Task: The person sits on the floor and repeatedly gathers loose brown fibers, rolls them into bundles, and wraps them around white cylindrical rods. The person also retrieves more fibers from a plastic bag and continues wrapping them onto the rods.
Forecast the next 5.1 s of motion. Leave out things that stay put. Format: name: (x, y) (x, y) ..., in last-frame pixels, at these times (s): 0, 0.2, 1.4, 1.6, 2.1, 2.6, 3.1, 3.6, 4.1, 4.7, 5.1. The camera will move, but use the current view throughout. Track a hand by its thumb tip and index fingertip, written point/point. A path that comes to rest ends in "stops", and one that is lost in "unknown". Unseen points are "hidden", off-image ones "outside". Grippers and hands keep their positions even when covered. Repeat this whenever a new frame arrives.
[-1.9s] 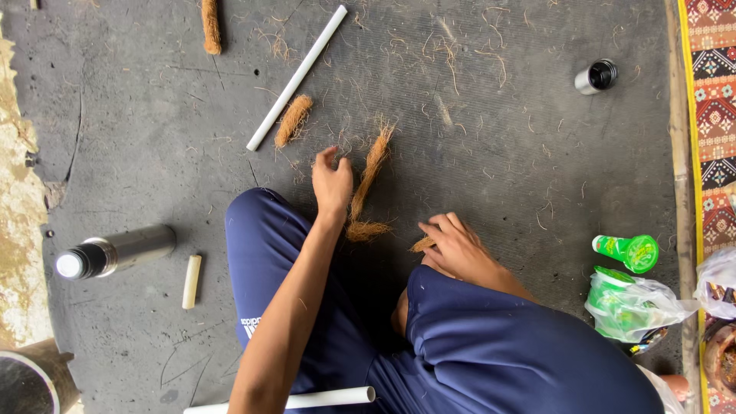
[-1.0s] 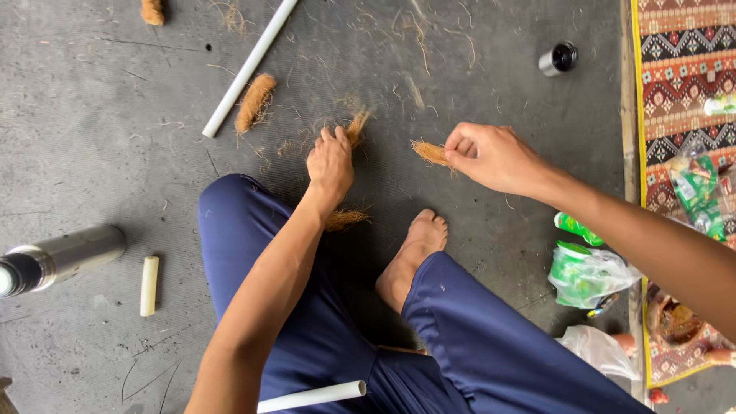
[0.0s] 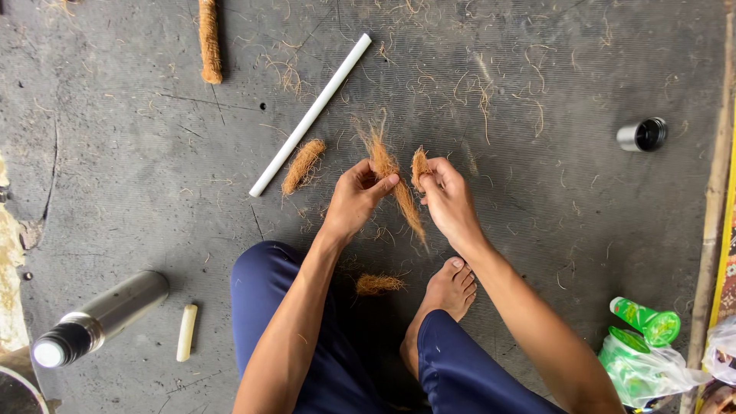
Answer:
long brown coconut fiber bundle: (394, 184) (393, 191) (406, 172) (415, 194) (434, 208) (428, 182) (405, 180) (414, 199) (411, 194) (377, 164) (410, 188)
small brown coconut fiber tuft: (420, 169) (420, 163) (392, 193) stops
left hand: (396, 177)/(393, 177) (395, 173)/(390, 184) (388, 182)/(398, 195) (407, 202)/(413, 173) (414, 211)/(414, 171) (416, 193)/(408, 161) (372, 167)/(354, 135) (398, 173)/(411, 171) (399, 180)/(397, 178) (369, 159)/(370, 163) (401, 184)/(403, 171)
right hand: (423, 175)/(416, 171) (423, 178)/(414, 177) (441, 175)/(437, 152) (429, 188)/(422, 161) (428, 210)/(415, 177) (427, 207)/(413, 185) (413, 226)/(387, 204) (417, 204)/(411, 197) (414, 206)/(412, 196) (454, 181)/(450, 172) (419, 197)/(416, 174)

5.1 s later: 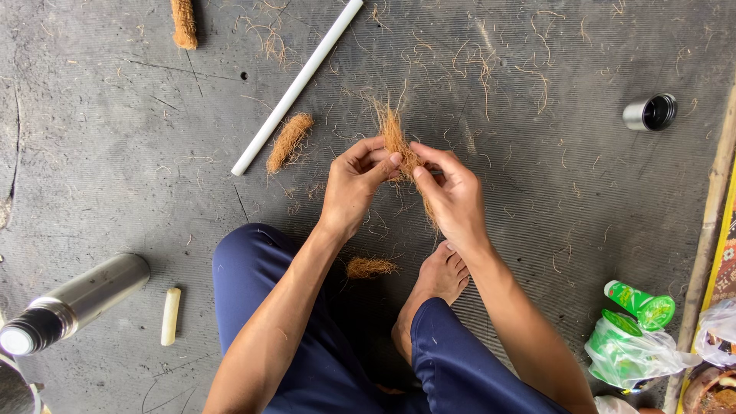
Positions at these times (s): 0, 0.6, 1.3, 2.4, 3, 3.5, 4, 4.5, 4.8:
long brown coconut fiber bundle: (405, 161) (436, 176) (438, 183) (381, 182) (426, 160) (428, 169) (434, 169) (439, 156) (428, 152)
small brown coconut fiber tuft: (384, 168) (384, 168) (384, 168) (384, 168) (384, 168) (391, 169) (383, 161) (344, 132) (344, 132)
left hand: (395, 157)/(398, 142) (428, 188)/(436, 167) (424, 187)/(419, 146) (353, 129)/(351, 104) (379, 143)/(376, 118) (371, 171)/(380, 161) (385, 155)/(383, 151) (356, 184)/(354, 161) (296, 136)/(283, 108)
right hand: (415, 171)/(411, 146) (455, 150)/(439, 125) (435, 170)/(420, 148) (381, 210)/(376, 203) (427, 174)/(426, 169) (434, 183)/(440, 173) (424, 184)/(444, 154) (453, 181)/(457, 162) (448, 188)/(456, 162)

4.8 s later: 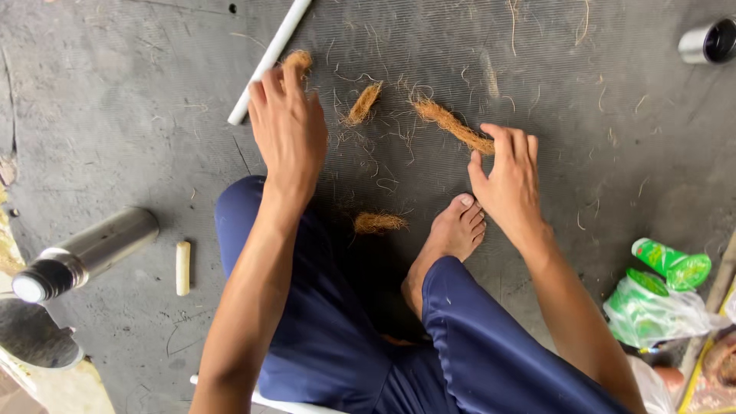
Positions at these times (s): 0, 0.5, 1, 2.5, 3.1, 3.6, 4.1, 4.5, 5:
long brown coconut fiber bundle: (455, 127) (459, 134) (445, 143) hidden outside hidden hidden hidden outside
white pipe with blue stripe: (282, 405) (282, 405) outside outside outside outside outside outside outside
left hand: (313, 108)/(299, 77) (310, 108)/(282, 65) outside/(318, 391) outside outside unknown
right hand: (476, 166)/(486, 137) (477, 162)/(493, 132) (454, 168)/(467, 138) unknown

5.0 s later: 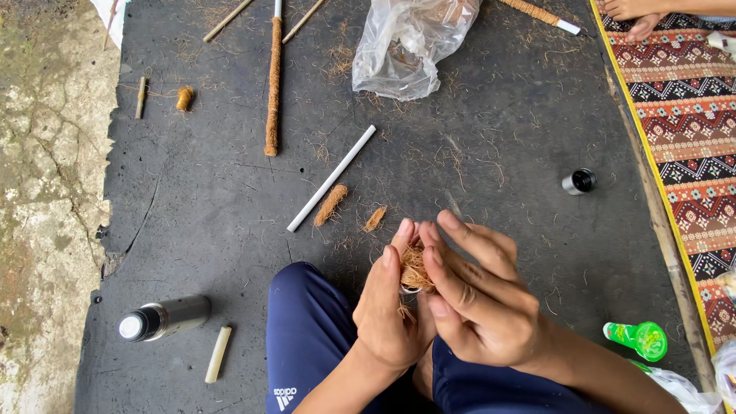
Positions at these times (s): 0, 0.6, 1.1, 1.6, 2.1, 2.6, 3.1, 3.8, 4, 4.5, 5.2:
long brown coconut fiber bundle: (415, 267) (447, 273) (430, 280) (431, 278) (441, 262) (458, 278) (396, 205) (419, 225) (419, 226) (416, 237) (409, 232)
white pipe with blue stripe: (408, 290) hidden hidden hidden (409, 284) (411, 353) stops
left hand: (426, 274)/(386, 247) (421, 275)/(416, 261) (419, 281)/(409, 269) (431, 293)/(408, 270) (434, 276)/(412, 252) (420, 291)/(432, 252) (392, 217)/(383, 202) (335, 200)/(335, 199) (359, 211)/(357, 205) (380, 222)/(372, 225) (387, 225)/(383, 228)
right hand: (435, 288)/(427, 247) (453, 286)/(469, 238) (440, 289)/(444, 259) (446, 285)/(441, 261) (442, 289)/(449, 228) (480, 296)/(463, 271) (418, 204)/(407, 184) (422, 227)/(426, 232) (421, 226)/(426, 213) (415, 234)/(422, 234) (408, 227)/(412, 227)

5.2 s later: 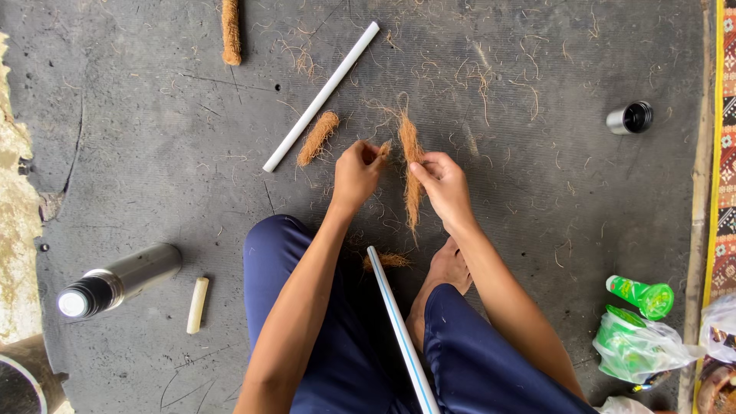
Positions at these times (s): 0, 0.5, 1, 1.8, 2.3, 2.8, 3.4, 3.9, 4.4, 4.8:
long brown coconut fiber bundle: (412, 168) (403, 165) (401, 163) (409, 170) (433, 174) (420, 169) (414, 171) (416, 170) (407, 185) (409, 174)
left hand: (384, 154)/(377, 154) (389, 163)/(391, 160) (399, 167)/(404, 157) (383, 158)/(385, 137) (403, 171)/(401, 141) (396, 166)/(387, 140) (388, 134)/(404, 127) (400, 171)/(400, 159) (399, 188)/(404, 181) (387, 179)/(385, 173)
right hand: (412, 163)/(417, 158) (404, 163)/(403, 157) (432, 147)/(416, 143) (412, 165)/(393, 140) (422, 160)/(408, 138) (418, 170)/(401, 151) (416, 173)/(405, 167) (424, 175)/(425, 163) (417, 186)/(412, 171) (426, 177)/(418, 160)

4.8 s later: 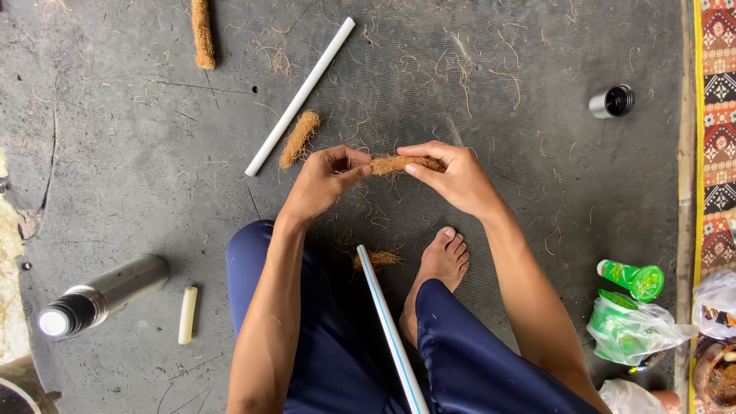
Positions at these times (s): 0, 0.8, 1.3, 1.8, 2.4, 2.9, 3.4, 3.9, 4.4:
long brown coconut fiber bundle: (391, 164) (391, 163) (390, 152) (370, 154) (386, 171) (386, 166) (386, 157) (381, 153) (390, 155)
left hand: (369, 171)/(367, 165) (379, 162)/(386, 163) (350, 138)/(361, 134) (361, 149)/(372, 133) (353, 144)/(357, 109) (357, 142)/(351, 111) (362, 146)/(348, 121) (361, 133)/(366, 129) (385, 159)/(386, 148)
right hand: (407, 167)/(399, 150) (393, 166)/(388, 147) (397, 163)/(397, 147) (379, 171)/(383, 144) (387, 189)/(380, 156) (382, 186)/(373, 160) (390, 176)/(374, 153) (393, 163)/(395, 142) (397, 162)/(395, 140)

